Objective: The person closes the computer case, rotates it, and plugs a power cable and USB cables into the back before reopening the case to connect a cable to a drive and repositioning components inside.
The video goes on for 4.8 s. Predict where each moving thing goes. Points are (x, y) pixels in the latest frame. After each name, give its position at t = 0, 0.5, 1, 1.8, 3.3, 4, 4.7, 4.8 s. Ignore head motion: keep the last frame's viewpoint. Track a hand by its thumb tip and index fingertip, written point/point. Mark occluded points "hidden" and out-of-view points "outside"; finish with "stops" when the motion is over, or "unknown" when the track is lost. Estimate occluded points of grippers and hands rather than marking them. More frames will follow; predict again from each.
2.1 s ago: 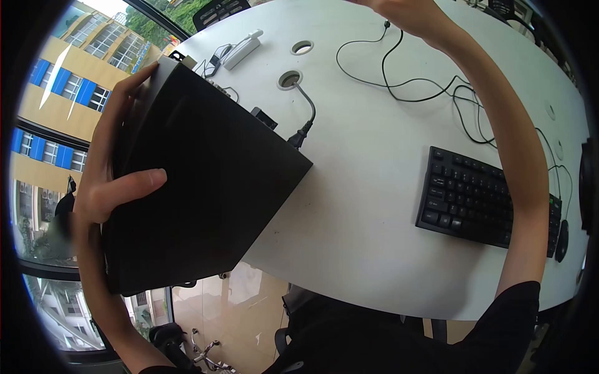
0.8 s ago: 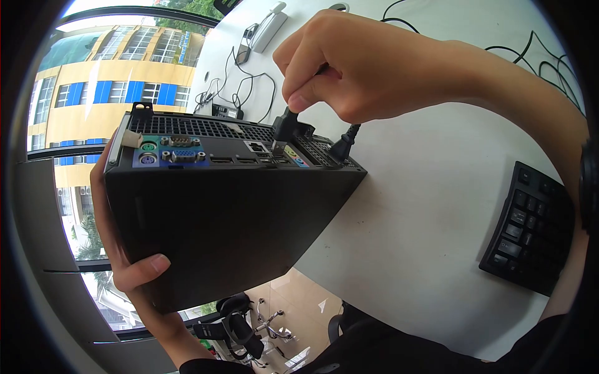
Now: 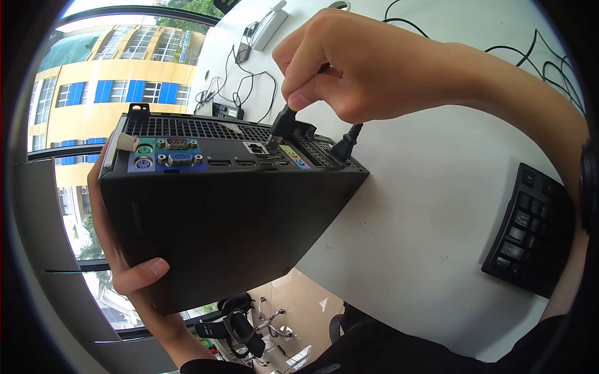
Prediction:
black computer case: (223, 208) (221, 208) (225, 219) (212, 246) (200, 274) (190, 267) (195, 265) (196, 268)
thick black USB cable: (283, 123) (284, 130) (277, 137) (257, 143) stops
thin black USB cable: (393, 5) (393, 5) (393, 5) outside (390, 16) (385, 22) (367, 105) (373, 108)
left hand: (157, 253)/(111, 148) (154, 251)/(110, 149) (151, 265)/(115, 131) (149, 278)/(113, 129) (155, 281)/(107, 146) (166, 258)/(113, 157) (160, 269)/(117, 152) (159, 274)/(117, 157)
right hand: (321, 103)/(350, 97) (323, 98)/(326, 112) (316, 98)/(314, 110) outside (410, 70)/(427, 70) (420, 118)/(430, 117) (395, 151)/(409, 132) (410, 141)/(408, 126)

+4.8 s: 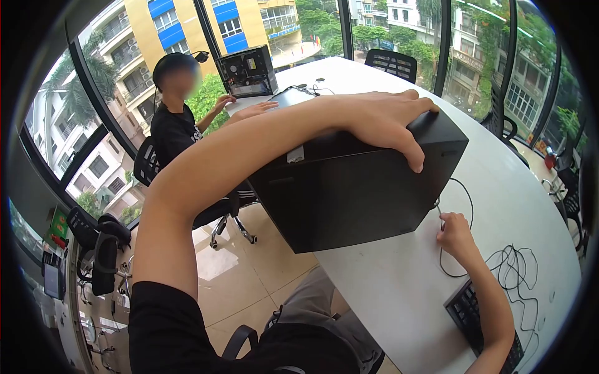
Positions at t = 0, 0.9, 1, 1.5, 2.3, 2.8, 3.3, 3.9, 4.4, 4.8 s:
black computer case: (356, 184) (357, 182) (356, 182) (356, 182) (355, 181) (362, 177) (426, 198) (418, 183) stops
thin black USB cable: (438, 208) (448, 197) (440, 206) (462, 193) (472, 197) (458, 201) (467, 204) (473, 195) stops
left hand: (415, 169)/(424, 109) (413, 169)/(425, 109) (413, 169)/(426, 109) (414, 170)/(426, 109) (413, 170)/(425, 109) (415, 166)/(432, 108) (442, 181)/(443, 112) (440, 171)/(418, 96) stops
right hand: (441, 231)/(444, 225) (462, 211)/(460, 219) (464, 208)/(458, 215) (466, 202)/(468, 191) (467, 201)/(467, 193) (464, 201)/(459, 205) (455, 197)/(448, 197) (455, 194)/(448, 190) stops

